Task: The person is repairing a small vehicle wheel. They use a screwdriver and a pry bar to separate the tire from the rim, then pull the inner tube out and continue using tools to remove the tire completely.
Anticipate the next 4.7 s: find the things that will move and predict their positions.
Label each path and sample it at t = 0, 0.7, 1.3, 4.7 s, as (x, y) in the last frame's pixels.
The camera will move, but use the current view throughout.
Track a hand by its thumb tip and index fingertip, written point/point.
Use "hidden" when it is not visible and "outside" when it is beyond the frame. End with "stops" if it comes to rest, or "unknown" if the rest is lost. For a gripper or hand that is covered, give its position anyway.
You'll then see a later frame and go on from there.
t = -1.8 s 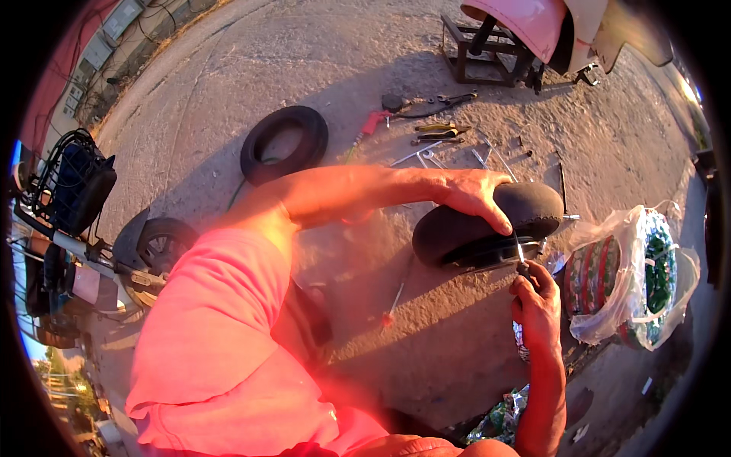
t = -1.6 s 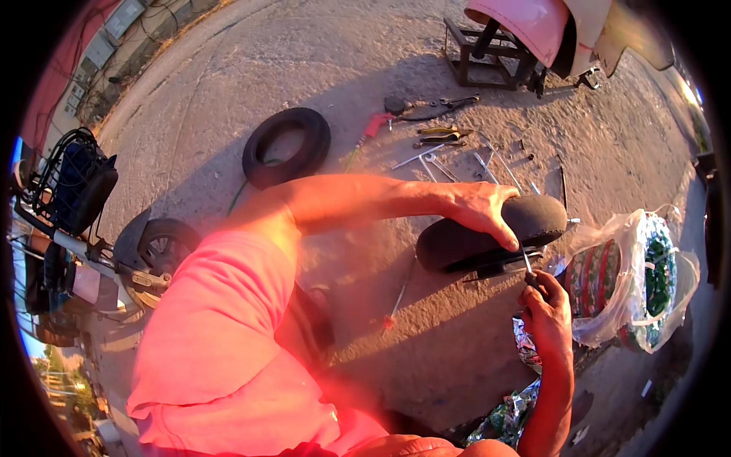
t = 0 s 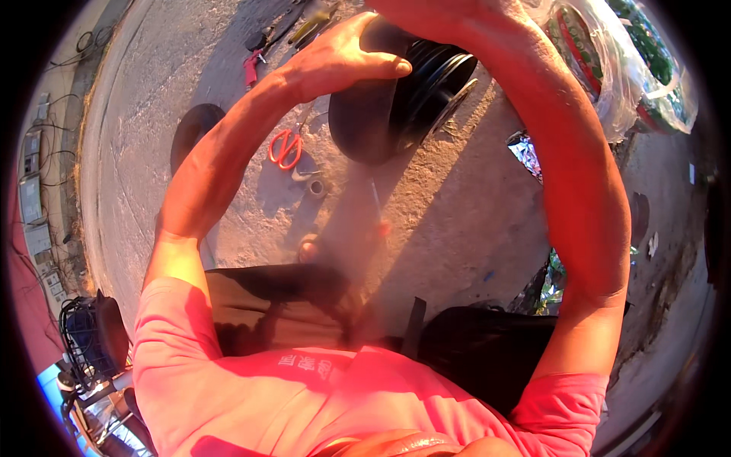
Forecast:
small wheel with worn black tire: (394, 97) (387, 68) (395, 76) (411, 75)
black-handled screwdriver: hidden (438, 77) (471, 205) (435, 219)
left hand: (407, 64)/(402, 26) (389, 34)/(387, 8) (368, 63)/(397, 34) (317, 140)/(327, 133)
right hand: outside (426, 102)/(425, 68) (479, 186)/(468, 150) (418, 4)/outside

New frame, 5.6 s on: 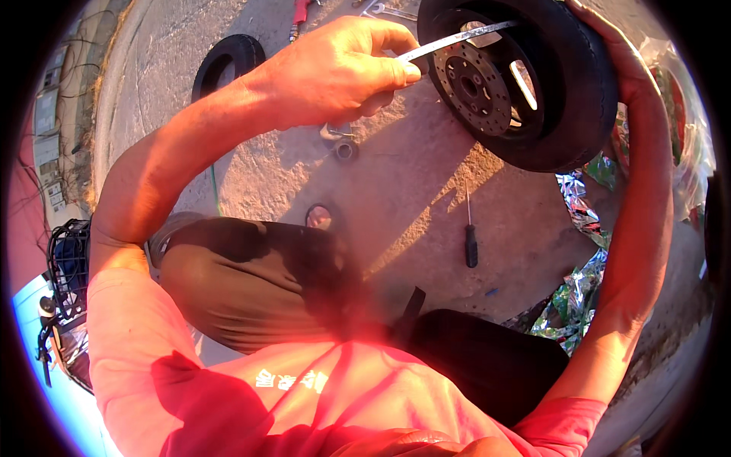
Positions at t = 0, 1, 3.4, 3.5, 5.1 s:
small wheel with worn black tire: (520, 80) (519, 79) (384, 40) (429, 36) (449, 37)
metal pry bar with red grip: (440, 45) (455, 38) outside outside outside
left hand: (423, 68)/(422, 75) (436, 64)/(433, 54) unknown
right hand: outside (569, 20)/(550, 5) (446, 74)/(457, 6) (424, 89)/(399, 20) (412, 95)/(404, 80)

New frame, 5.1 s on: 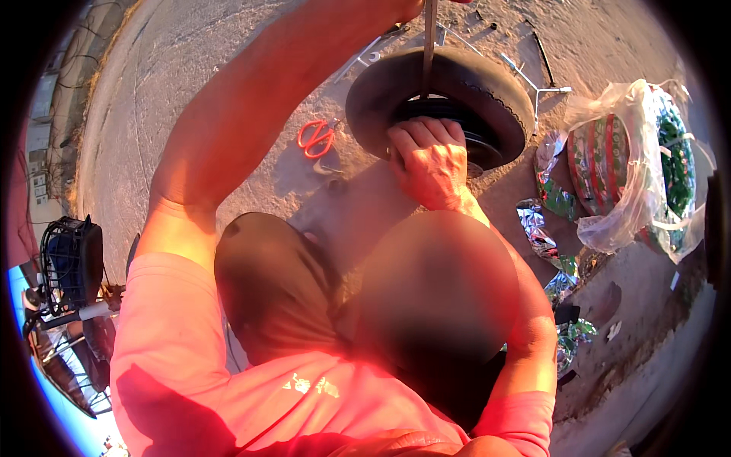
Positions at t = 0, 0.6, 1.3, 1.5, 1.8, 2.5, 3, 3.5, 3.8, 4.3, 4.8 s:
small wheel with worn black tire: (440, 109) (458, 125) (444, 172) (438, 178) (452, 162) (447, 143) (440, 153) (447, 153) (452, 166) stops
metal pry bar with red grip: (429, 40) (424, 82) (412, 155) (435, 110) (491, 80) (462, 47) (427, 70) (422, 84) (435, 101) stops
left hand: outside (434, 6)/(438, 40) (441, 212)/(436, 215) (454, 130)/(448, 158) (447, 21)/(465, 67) outside/(469, 9) (436, 1)/(440, 24) (450, 19)/(447, 46) (468, 39)/(461, 63) (468, 36)/(461, 54) (464, 45)/(453, 59)
right hand: (407, 153)/(403, 141) (404, 171)/(406, 150) (425, 234)/(438, 218) (448, 211)/(449, 224) (445, 184)/(450, 206) (432, 162)/(442, 169) (425, 188)/(442, 188) (437, 192)/(444, 193) (441, 208)/(443, 204) (443, 207)/(444, 203) (437, 201)/(443, 202)

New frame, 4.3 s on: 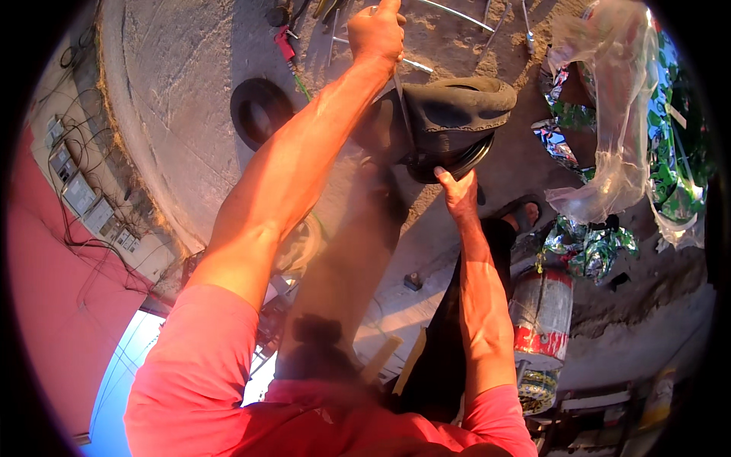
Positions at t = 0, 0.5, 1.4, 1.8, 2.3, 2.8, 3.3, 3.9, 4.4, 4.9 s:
small wheel with worn black tire: (440, 123) (441, 122) (444, 121) (446, 124) (438, 111) (440, 111) (440, 114) (451, 113) (452, 124) (460, 126)
black-handled screwdriver: (480, 192) (480, 192) (474, 181) (508, 198) (475, 186) (476, 181) (476, 183) (417, 204) (396, 200) (439, 214)
metal pry bar with red grip: (397, 82) (389, 101) (396, 98) (399, 100) (398, 88) (398, 87) (401, 88) (416, 88) (413, 108) (428, 114)
left hand: outside/(395, 19) (387, 22)/(387, 39) (391, 13)/(395, 36) (391, 11)/(394, 32) outside/(394, 20) outside/(397, 20) (405, 5)/(408, 32) outside/(423, 20) (418, 17)/(424, 47) (435, 20)/(440, 54)
right hand: (436, 168)/(445, 150) (432, 162)/(445, 147) (471, 190)/(486, 182) (494, 201)/(501, 194) (474, 198)/(479, 192) (469, 193)/(483, 184) (468, 189)/(475, 191) (413, 212)/(406, 223) (393, 205)/(380, 214) (437, 235)/(439, 221)

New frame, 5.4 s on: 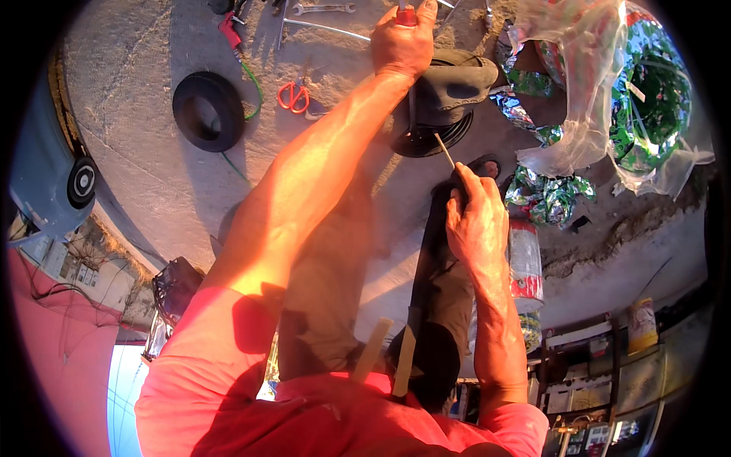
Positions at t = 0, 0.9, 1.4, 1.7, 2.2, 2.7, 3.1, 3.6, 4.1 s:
small wheel with worn black tire: (442, 101) (437, 114) (451, 107) (460, 104) (470, 103) (469, 97) (461, 100) stops
black-handled screwdriver: (453, 167) (455, 158) (441, 166) (453, 167) (460, 148) (460, 143) (460, 140) (468, 160) (463, 152)
metal pry bar with red grip: (411, 91) (446, 73) (424, 70) (436, 88) (438, 80) (426, 50) (429, 81) stops
left hand: (433, 19)/(428, 11) (474, 31)/(456, 49) (448, 32)/(435, 48) (455, 33)/(442, 51) (465, 37)/(457, 59) (456, 24)/(450, 50) (453, 19)/(442, 44) (458, 13)/(444, 39) (460, 16)/(448, 41)
right hand: (458, 199)/(463, 168) (463, 177)/(463, 163) (436, 200)/(437, 177) (437, 206)/(442, 193) (437, 163)/(443, 156) (420, 112)/(426, 111) (425, 162)/(432, 159) (437, 205)/(452, 205) (429, 187)/(440, 186)

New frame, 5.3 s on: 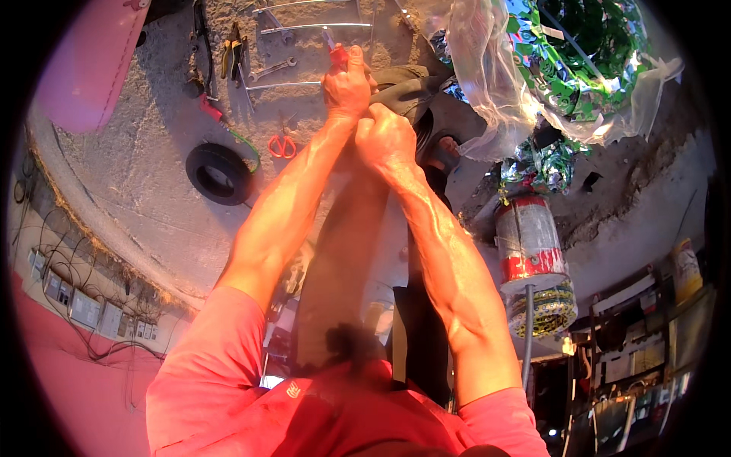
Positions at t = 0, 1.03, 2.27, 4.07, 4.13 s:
small wheel with worn black tire: (409, 103) (365, 130) (373, 119) stops
metal pry bar with red grip: (344, 71) (390, 107) (319, 29) stops
left hand: (354, 46)/(367, 75) (370, 41)/(374, 47) (369, 95)/(373, 109) stops
right hand: (370, 120)/(371, 122) (381, 129)/(375, 103) (399, 136)/(395, 121) (404, 111)/(396, 94) (402, 112)/(393, 97)

